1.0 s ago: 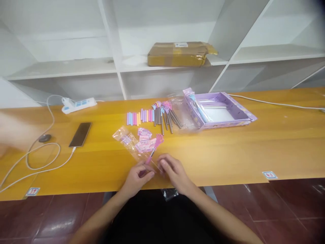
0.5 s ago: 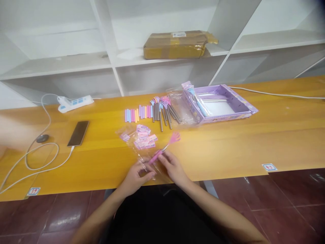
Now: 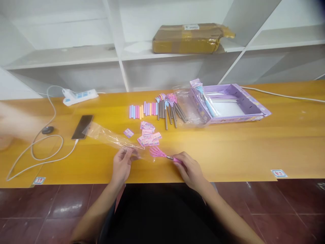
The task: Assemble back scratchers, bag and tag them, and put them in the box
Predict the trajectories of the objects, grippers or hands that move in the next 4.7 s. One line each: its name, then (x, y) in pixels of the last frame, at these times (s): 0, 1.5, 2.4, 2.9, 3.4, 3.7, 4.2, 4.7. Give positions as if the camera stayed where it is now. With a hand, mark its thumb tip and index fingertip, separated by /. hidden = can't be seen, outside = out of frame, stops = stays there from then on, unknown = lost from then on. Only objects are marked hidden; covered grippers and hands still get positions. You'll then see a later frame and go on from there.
pink back scratcher: (168, 157) (150, 155) (144, 156) (143, 156) (137, 150) (137, 149) (143, 150) (144, 151)
clear plastic bag: (116, 140) (120, 138) (130, 147) (137, 150) (136, 146) (134, 144) (137, 145) (139, 146)
left hand: (132, 149)/(132, 151) (133, 149)/(134, 148) (144, 155)/(145, 156) (157, 170)/(160, 168) (149, 157)/(151, 163) (151, 158)/(150, 161) (158, 169)/(158, 167) (160, 172)/(159, 171)
right hand: (177, 162)/(173, 159) (169, 165)/(166, 161) (167, 171)/(161, 167) (162, 175)/(165, 168) (165, 174)/(163, 166) (167, 171)/(165, 172) (165, 170)/(163, 168) (161, 173)/(160, 159)

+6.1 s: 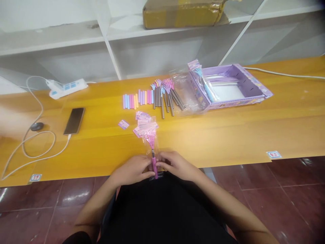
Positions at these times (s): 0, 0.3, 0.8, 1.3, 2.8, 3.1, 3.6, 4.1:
pink back scratcher: (153, 155) (150, 161) stops
clear plastic bag: (152, 150) (151, 161) (153, 165) stops
pink paper tag: (151, 126) (151, 126) (151, 126) (150, 126) (145, 123) (142, 125) (143, 122) (144, 120)
left hand: (156, 175)/(154, 172) (142, 150)/(140, 138) (138, 134)/(140, 128) (140, 131)/(143, 132) (142, 129)/(143, 126) (143, 126)/(142, 124) (144, 130)/(143, 124) (141, 124)/(139, 126)
right hand: (156, 165)/(157, 166) (153, 167)/(155, 169) (158, 137)/(159, 135) (153, 127)/(157, 125) (151, 126)/(154, 125) (148, 129)/(149, 130) (149, 125)/(150, 125) (153, 121)/(151, 127)

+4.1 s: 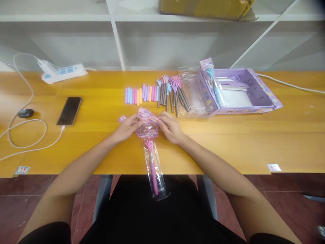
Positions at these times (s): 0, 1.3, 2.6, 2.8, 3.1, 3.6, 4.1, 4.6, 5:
pink paper tag: (149, 119) (147, 122) (147, 128) (147, 130) (147, 130) (146, 129) (145, 128) (147, 128) (148, 132)
right hand: (158, 121)/(155, 126) (154, 124)/(156, 123) (153, 130)/(146, 127) (152, 132)/(146, 128) (152, 135)/(145, 128) (150, 137)/(143, 128) (152, 136)/(145, 128) (154, 127)/(153, 126) (155, 131)/(154, 131)

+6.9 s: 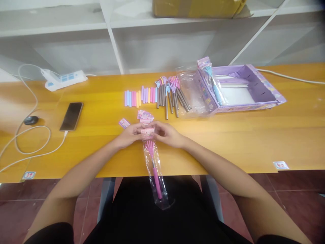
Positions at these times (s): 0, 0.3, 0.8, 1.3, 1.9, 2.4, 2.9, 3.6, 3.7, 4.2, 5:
pink back scratcher: (155, 169) (155, 169) (154, 163) (153, 164) (245, 59) (215, 88) (219, 88) stops
clear plastic bag: (155, 170) (155, 170) (155, 163) (154, 164) (251, 51) (215, 86) (219, 87) stops
pink paper tag: (148, 132) (148, 132) (148, 130) (146, 131) outside hidden hidden hidden hidden hidden hidden
left hand: (150, 136)/(150, 131) (147, 133)/(148, 129) (146, 131)/(147, 127) (145, 130)/(146, 126) (139, 123)/(142, 121) (140, 124)/(143, 122) (141, 125)/(144, 123) (136, 121)/(138, 121) (136, 121)/(137, 120) (139, 120)/(139, 120) (122, 98)/(119, 94)
right hand: (151, 134)/(147, 129) (152, 133)/(149, 129) (154, 129)/(152, 127) (151, 158)/(154, 156) (249, 50)/(247, 58) (218, 83)/(223, 79) (235, 71)/(232, 68) (184, 83)/(181, 85) (179, 88)/(179, 91) (169, 95)/(172, 94) (169, 94)/(173, 95)

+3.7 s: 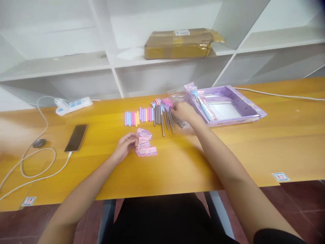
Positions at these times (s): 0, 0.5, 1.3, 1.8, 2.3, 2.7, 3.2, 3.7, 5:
purple back scratcher: (170, 119) (170, 119) (171, 120) (196, 131) (192, 164) (185, 166) (183, 169) (185, 171) (185, 172)
purple handle grip: (125, 119) (125, 119) (123, 116) (132, 159) (148, 167) (149, 170) (149, 171) (151, 177) (150, 177)
left hand: (136, 139)/(138, 138) (139, 139)/(139, 138) (124, 118)/(121, 116) (134, 161)/(137, 159) (144, 170)/(152, 165) (146, 173)/(153, 168) (145, 175)/(154, 167) (145, 179)/(157, 174) (143, 179)/(156, 174)
right hand: (173, 108)/(173, 110) (165, 115)/(168, 113) (165, 113)/(168, 114) (185, 132)/(188, 134) (197, 157)/(194, 164) (193, 160)/(188, 166) (191, 162)/(184, 167) (193, 163)/(186, 170) (192, 167)/(185, 172)

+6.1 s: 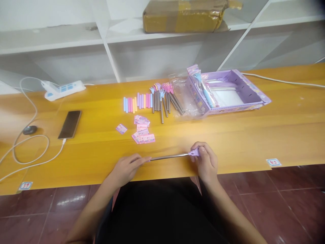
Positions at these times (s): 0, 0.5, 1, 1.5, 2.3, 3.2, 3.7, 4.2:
purple back scratcher: (179, 155) (178, 157) (174, 158) (169, 159) (162, 161) (159, 161) (158, 161) (166, 155)
purple handle grip: (145, 160) (145, 162) (145, 162) (144, 163) (144, 164) (140, 162) (141, 162) (126, 159)
left hand: (139, 162)/(150, 158) (141, 165)/(150, 160) (141, 164)/(150, 160) (142, 165)/(149, 161) (142, 165)/(149, 161) (142, 165)/(143, 161) (141, 164)/(145, 160) (126, 161)/(130, 158)
right hand: (200, 146)/(193, 150) (199, 147)/(192, 152) (194, 150)/(186, 154) (188, 151)/(181, 155) (177, 154)/(171, 158) (170, 163)/(163, 158) (169, 161)/(164, 160) (191, 154)/(186, 153)

